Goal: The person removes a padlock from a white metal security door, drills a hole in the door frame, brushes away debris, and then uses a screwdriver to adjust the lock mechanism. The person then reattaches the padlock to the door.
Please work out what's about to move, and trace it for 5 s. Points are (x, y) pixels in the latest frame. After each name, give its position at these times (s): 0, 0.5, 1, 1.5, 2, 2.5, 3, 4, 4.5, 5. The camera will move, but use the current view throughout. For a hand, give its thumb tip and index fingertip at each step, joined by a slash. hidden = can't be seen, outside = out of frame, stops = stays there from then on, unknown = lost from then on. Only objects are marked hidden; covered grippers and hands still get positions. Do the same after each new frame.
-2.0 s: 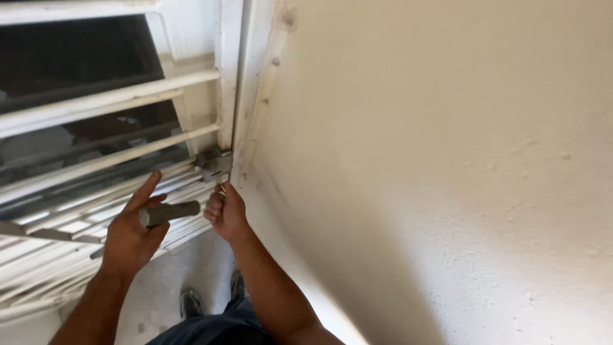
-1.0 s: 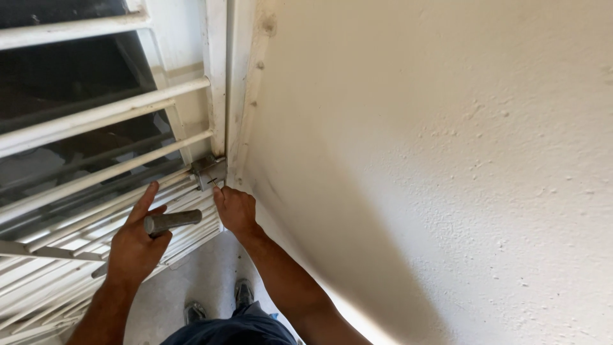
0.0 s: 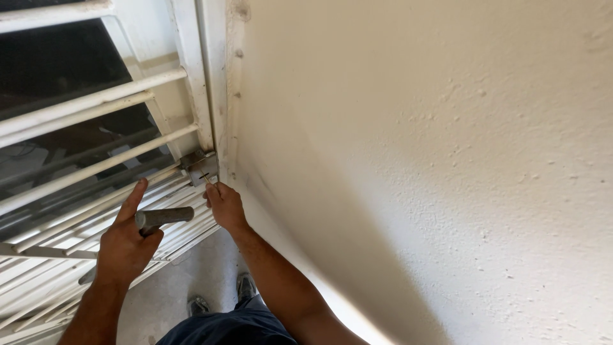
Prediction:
metal hammer: (153, 221) (175, 234) (207, 252) (215, 251) (209, 288) outside outside outside outside outside
white barred security door: (101, 165) (87, 192) (89, 202) (95, 211) (107, 304) outside outside outside outside outside
bunch of keys: (208, 186) (226, 195) (259, 205) (264, 208) (225, 344) stops
left hand: (154, 233)/(145, 183) (167, 244)/(163, 250) (178, 265)/(178, 262) (179, 273)/(180, 270) outside/(198, 326) outside outside outside outside outside
right hand: (209, 185)/(205, 200) (219, 199)/(217, 217) (234, 214)/(229, 232) (239, 220)/(233, 238) (280, 278)/(287, 259) outside/(277, 338) outside outside outside unknown

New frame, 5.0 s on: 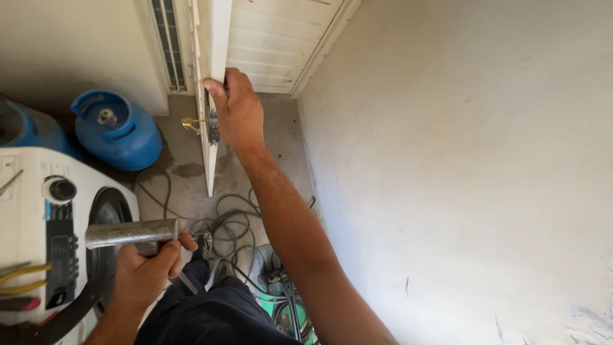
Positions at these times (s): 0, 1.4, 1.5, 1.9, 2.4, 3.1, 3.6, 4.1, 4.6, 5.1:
metal hammer: (139, 240) outside outside outside hidden hidden hidden hidden hidden hidden
white barred security door: (209, 86) (165, 93) stops
black and red electric drill: hidden outside outside outside (253, 269) (322, 126) outside (342, 2) (336, 39) outside
left hand: (175, 241)/(188, 248) outside outside outside (246, 207)/(251, 216) (346, 70)/(349, 83) outside outside outside/(352, 4) outside
right hand: (209, 84)/(225, 95) (8, 277)/(21, 259) outside outside/(17, 304) outside/(297, 283) (303, 172)/(338, 153) (342, 31)/(354, 28) (328, 58)/(355, 32) (326, 81)/(345, 60) outside

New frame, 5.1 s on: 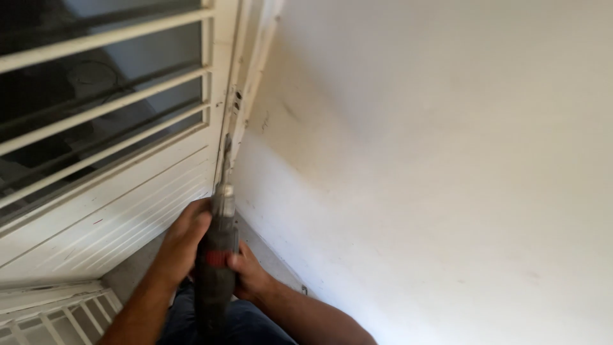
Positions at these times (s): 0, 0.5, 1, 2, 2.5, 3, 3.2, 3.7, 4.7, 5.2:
black and red electric drill: (217, 264) (171, 188) (177, 177) (160, 155) (158, 154) (157, 151) (155, 148) (159, 148) (163, 130) (166, 126)
left hand: (207, 215)/(218, 200) (156, 235)/(135, 201) (174, 221)/(139, 201) (154, 198)/(132, 171) (152, 194)/(129, 174) (150, 189)/(130, 171) (148, 192)/(129, 177) (151, 188)/(135, 178) (154, 169)/(133, 146) (156, 166)/(133, 145)
right hand: (231, 259)/(203, 241) (220, 156)/(182, 159) (205, 140)/(183, 151) (199, 119)/(173, 136) (196, 116)/(168, 132) (195, 113)/(168, 127) (197, 110)/(169, 122) (199, 110)/(175, 126) (204, 99)/(178, 114) (206, 94)/(180, 111)

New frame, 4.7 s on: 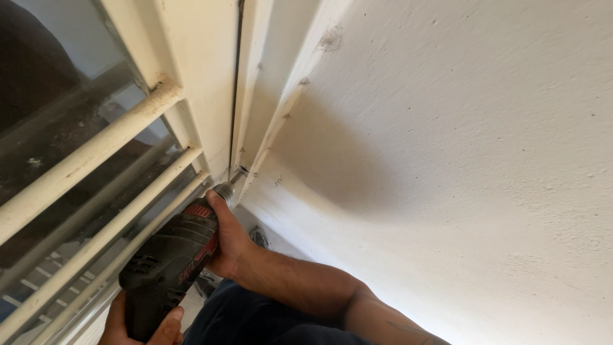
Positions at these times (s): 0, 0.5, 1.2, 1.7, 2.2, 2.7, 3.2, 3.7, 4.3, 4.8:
black and red electric drill: (175, 249) (177, 246) (181, 248) (192, 250) (205, 259) (216, 261) (218, 265) (222, 266) (225, 267) (217, 266)
left hand: (178, 309)/(146, 280) (180, 309)/(147, 280) (183, 312)/(142, 275) (196, 315)/(147, 282) (212, 322)/(163, 289) (228, 322)/(176, 287) (230, 326)/(180, 289) (233, 328)/(182, 291) (238, 326)/(186, 293) (233, 328)/(178, 294)
right hand: (211, 192)/(186, 216) (212, 187)/(187, 215) (214, 188)/(185, 213) (223, 190)/(195, 216) (233, 201)/(205, 224) (237, 201)/(207, 226) (239, 205)/(208, 230) (242, 208)/(209, 230) (244, 208)/(210, 230) (238, 204)/(208, 230)

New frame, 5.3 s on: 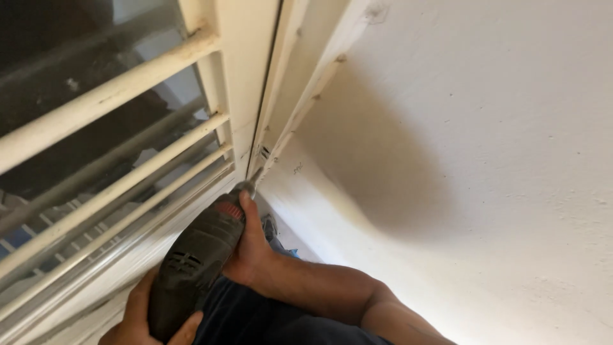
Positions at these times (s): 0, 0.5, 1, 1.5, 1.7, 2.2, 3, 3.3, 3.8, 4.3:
black and red electric drill: (201, 249) (188, 262) (191, 276) (187, 260) (191, 253) (192, 234) (190, 225) (199, 223) (219, 237) (200, 225)
left hand: (198, 316)/(156, 265) (149, 290)/(192, 318) (183, 329)/(178, 296) (189, 315)/(151, 286) (193, 310)/(155, 281) (193, 294)/(155, 261) (186, 291)/(150, 252) (196, 290)/(150, 247) (226, 301)/(177, 256) (201, 287)/(156, 248)
right hand: (245, 194)/(208, 215) (224, 223)/(198, 231) (216, 243)/(199, 237) (220, 213)/(199, 218) (223, 206)/(203, 211) (230, 184)/(209, 197) (231, 172)/(204, 190) (239, 169)/(207, 188) (253, 180)/(222, 199) (239, 168)/(208, 189)

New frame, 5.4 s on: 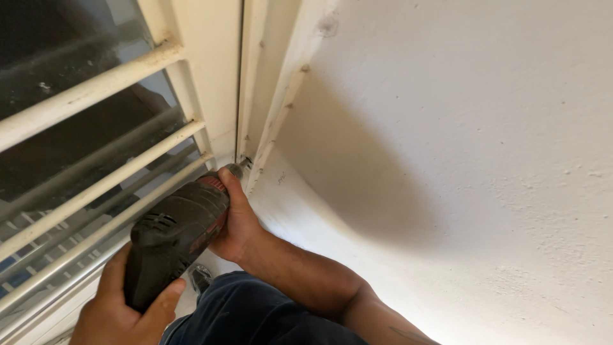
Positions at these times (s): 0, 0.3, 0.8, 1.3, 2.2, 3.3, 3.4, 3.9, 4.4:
black and red electric drill: (182, 222) (199, 234) (210, 241) (201, 232) (185, 218) (170, 212) (176, 211) (204, 227) (182, 278)
left hand: (175, 288)/(136, 244) (205, 301)/(155, 254) (221, 305)/(170, 259) (207, 299)/(155, 255) (183, 280)/(142, 241) (165, 267)/(137, 239) (168, 269)/(143, 237) (215, 288)/(158, 244) (185, 333)/(149, 308)
right hand: (223, 169)/(198, 192) (235, 178)/(205, 200) (241, 184)/(215, 206) (235, 176)/(209, 199) (224, 164)/(199, 187) (212, 158)/(186, 184) (216, 156)/(186, 180) (238, 169)/(217, 190) (208, 233)/(189, 244)

